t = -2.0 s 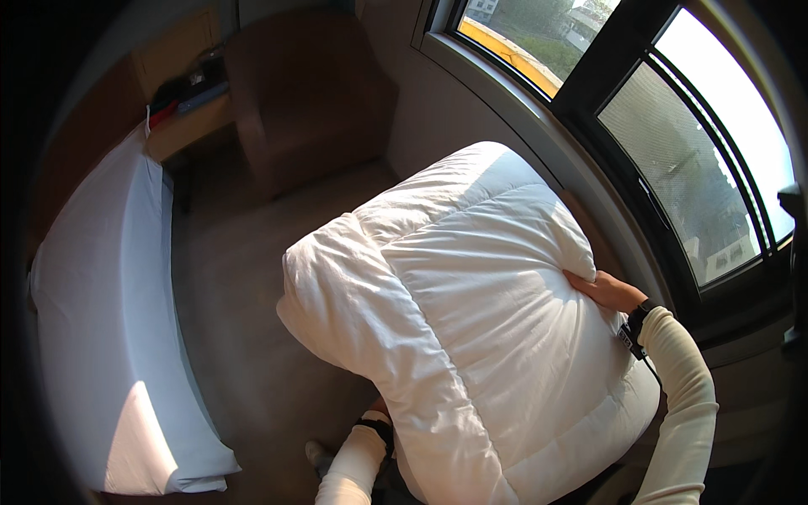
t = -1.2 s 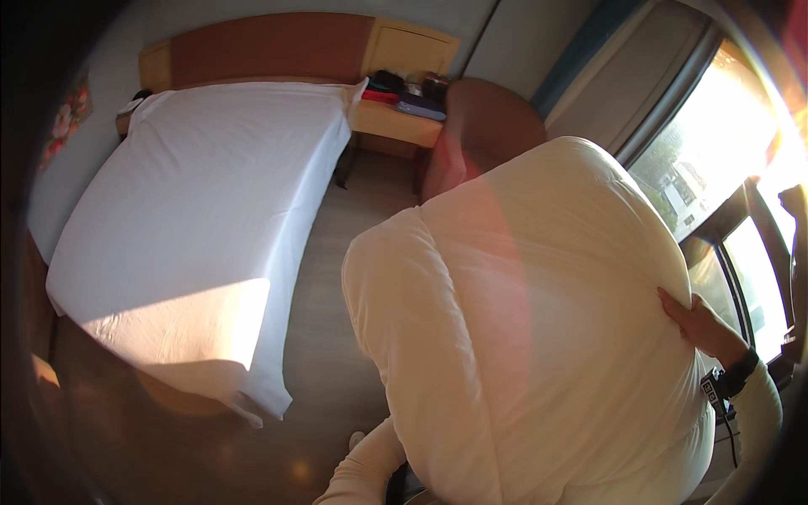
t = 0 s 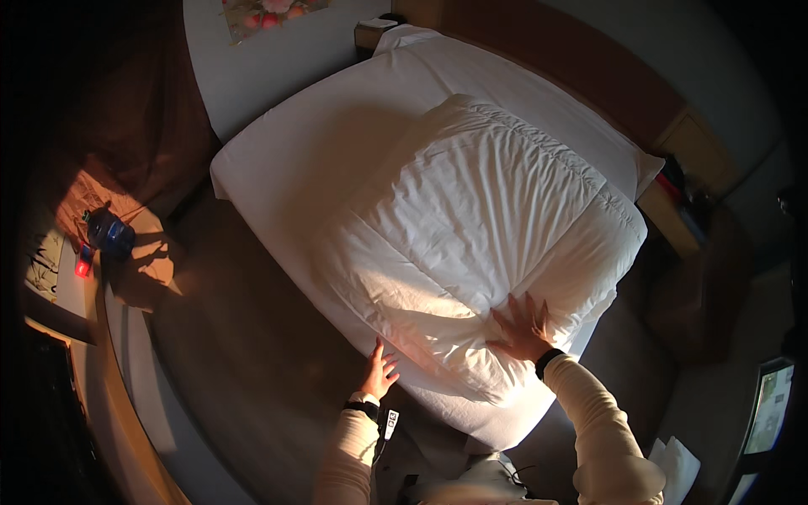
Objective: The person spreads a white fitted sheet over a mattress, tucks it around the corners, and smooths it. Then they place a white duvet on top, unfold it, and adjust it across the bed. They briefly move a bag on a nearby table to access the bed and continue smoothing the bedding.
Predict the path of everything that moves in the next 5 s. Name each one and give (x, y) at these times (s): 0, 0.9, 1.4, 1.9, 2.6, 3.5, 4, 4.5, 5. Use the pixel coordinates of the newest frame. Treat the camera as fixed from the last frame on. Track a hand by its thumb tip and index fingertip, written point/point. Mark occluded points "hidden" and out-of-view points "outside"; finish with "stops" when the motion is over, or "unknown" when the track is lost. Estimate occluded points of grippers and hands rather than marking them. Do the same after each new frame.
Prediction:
white quilted duvet: (480, 246) (472, 247) (490, 230) (486, 218) (478, 226) (364, 118) (375, 139) (424, 165) (438, 172)
left hand: (379, 341)/(381, 346) (330, 237)/(308, 227) (319, 256)/(333, 140) (357, 182)/(364, 143) (319, 197)/(347, 161) (211, 173)/(209, 162) (305, 159)/(303, 145) (377, 286)/(376, 222) (390, 186)/(397, 174)
right hand: (492, 348)/(497, 313) (496, 361)/(493, 357) (388, 158)/(389, 158) (417, 183)/(390, 201) (617, 229)/(615, 223) (274, 127)/(287, 116) (425, 210)/(444, 214) (474, 252)/(475, 257) (475, 317)/(511, 306)

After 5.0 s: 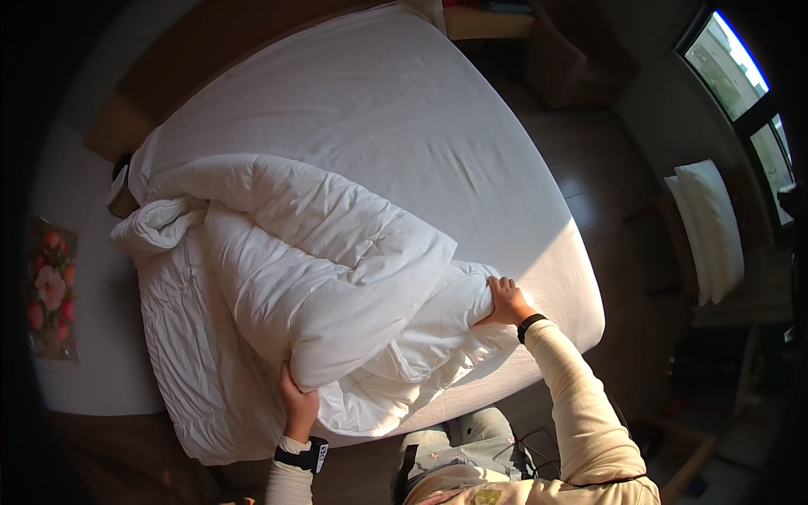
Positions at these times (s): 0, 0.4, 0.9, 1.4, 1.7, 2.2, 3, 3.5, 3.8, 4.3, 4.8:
white quilted duvet: (309, 290) (369, 232) (433, 207) (418, 229) (400, 266) (482, 272) (384, 268) (273, 317) (245, 322) (191, 348) (125, 386)
left hand: (309, 369)/(297, 353) (268, 76)/(261, 59) (567, 147)/(526, 121) (545, 334)/(535, 308) (573, 363)/(568, 314) (626, 310)/(639, 280) (550, 333)/(532, 316) (369, 443)/(369, 452) (321, 427)/(342, 412) (184, 443)/(190, 424) (137, 451)/(135, 441)
right hand: (477, 327)/(488, 280) (549, 345)/(525, 341) (604, 306)/(590, 314) (602, 286)/(594, 291) (620, 261)/(610, 265) (668, 199)/(653, 199) (593, 229)/(597, 234) (340, 342)/(358, 327) (319, 330)/(343, 320) (208, 259)/(223, 248) (89, 341)/(94, 340)

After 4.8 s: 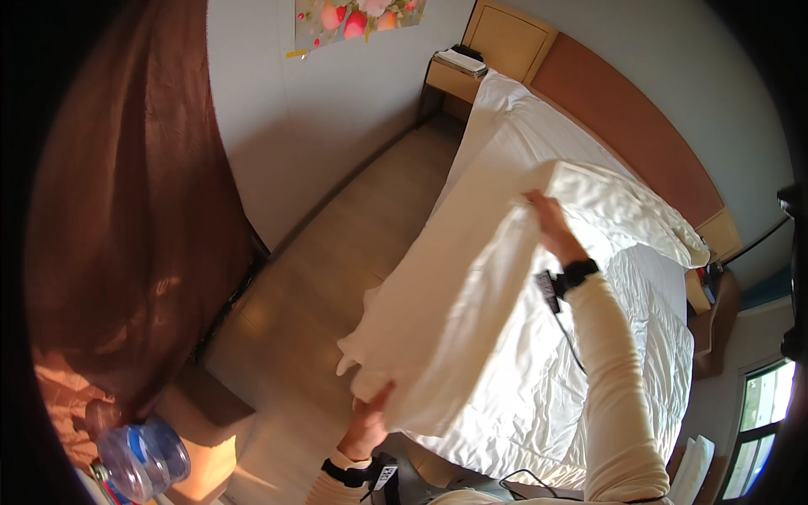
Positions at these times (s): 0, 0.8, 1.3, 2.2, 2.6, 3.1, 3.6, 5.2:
white quilted duvet: (524, 328) (501, 313) (553, 369) (592, 390) (619, 403) (647, 408) (656, 413) (711, 326)
left hand: (392, 395)/(396, 372) (328, 359)/(316, 370) (400, 398)/(395, 401) (452, 394)/(441, 395) (556, 462)/(526, 467) (617, 474)/(592, 477) (619, 475)/(609, 479) (697, 306)/(692, 308)
right hand: (525, 198)/(518, 206) (434, 402)/(443, 379) (483, 449)/(484, 458) (546, 448)/(528, 448) (575, 480)/(562, 477) outside (633, 497)/(618, 501) (716, 310)/(713, 317)

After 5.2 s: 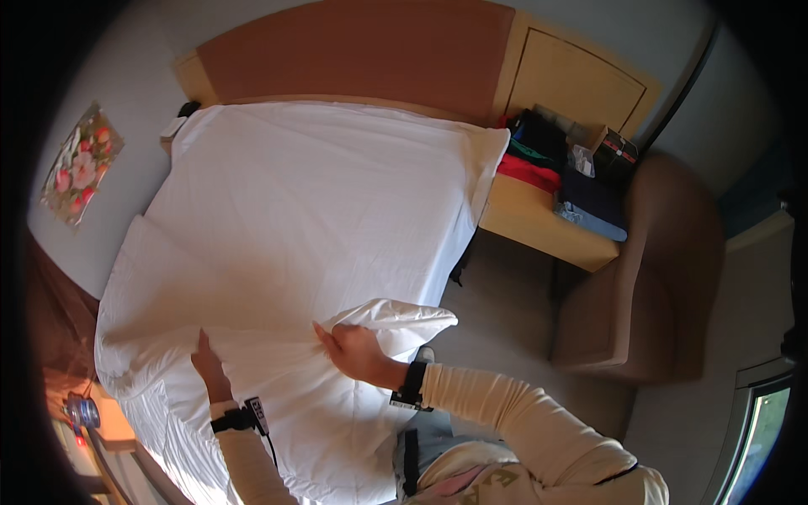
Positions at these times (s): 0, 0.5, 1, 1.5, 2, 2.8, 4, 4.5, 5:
white quilted duvet: (271, 385) (356, 208) (385, 173) (351, 217) (353, 206) (357, 226) (361, 198) stops
small gray and purple pouch: hidden hidden hidden hidden hidden hidden (486, 283) (576, 240) (610, 196)
left hand: (201, 333)/(209, 335) (304, 101)/(306, 111) (413, 97)/(403, 100) (455, 259)/(448, 231) (423, 237)/(426, 233) (394, 262)/(392, 259) (481, 280)/(478, 281) (586, 208)/(573, 206) (569, 184)/(557, 177)
right hand: (317, 335)/(338, 353) (431, 100)/(437, 117) (459, 102)/(463, 109) (497, 123)/(509, 118) (474, 156)/(485, 154) (479, 213)/(486, 212) (503, 276)/(500, 269) (596, 242)/(594, 238) (620, 187)/(622, 181)

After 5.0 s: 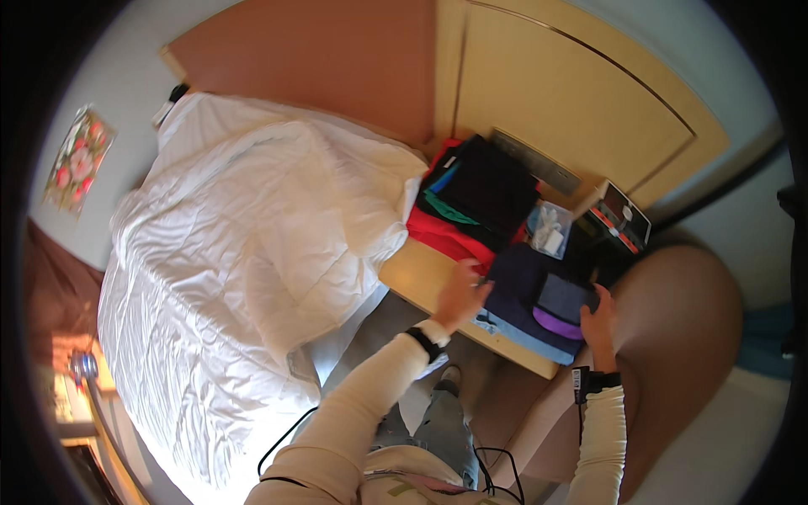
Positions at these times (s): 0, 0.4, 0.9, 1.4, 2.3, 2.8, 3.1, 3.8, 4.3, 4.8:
white quilted duvet: (240, 278) (236, 239) (242, 136) (289, 132) (272, 144) (284, 245) (282, 240) (280, 225) (298, 321) (298, 321)
left hand: (489, 284)/(474, 267) (388, 258)/(366, 267) (319, 107)/(318, 99) (470, 123)/(458, 118) (385, 254)/(375, 215) (456, 272)/(442, 247) (370, 317)/(350, 295) (376, 312)/(382, 296) (431, 314)/(426, 306) (281, 436)/(297, 421)
right hand: (589, 297)/(597, 287) (410, 194)/(437, 199) (470, 125)/(467, 130) (474, 114)/(475, 126) (469, 82)/(473, 90) (486, 141)/(490, 135) (481, 141)/(483, 137) (483, 141)/(493, 139) (337, 277)/(318, 257) (364, 316)/(345, 298)

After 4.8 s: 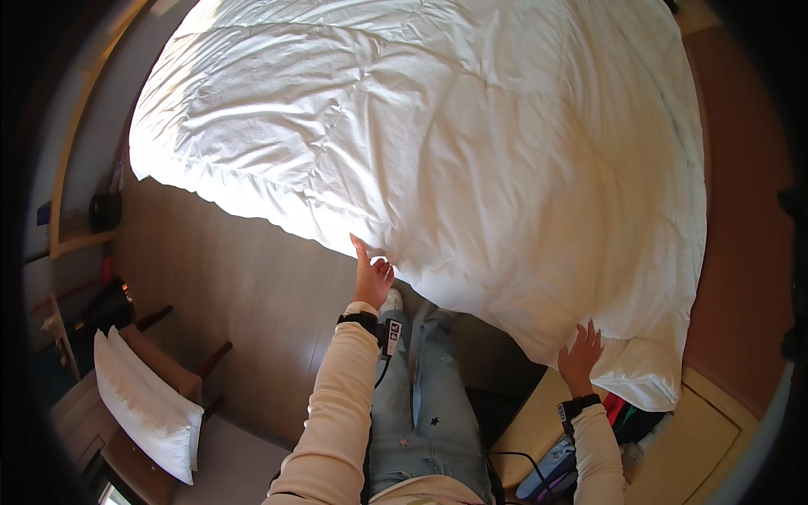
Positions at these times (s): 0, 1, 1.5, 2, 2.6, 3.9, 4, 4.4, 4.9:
white quilted duvet: (436, 158) (380, 111) (340, 101) (343, 77) (315, 75) outside outside outside outside
left hand: (351, 242)/(377, 250) (240, 232)/(267, 222) (178, 207)/(187, 196) (149, 183)/(159, 202) (117, 159)/(123, 157) (201, 13)/(205, 18) outside/(217, 3) outside outside
right hand: (561, 344)/(579, 323) (436, 222)/(452, 186) (248, 157)/(286, 119) (222, 163)/(234, 144) (189, 147)/(208, 122) outside outside outside outside

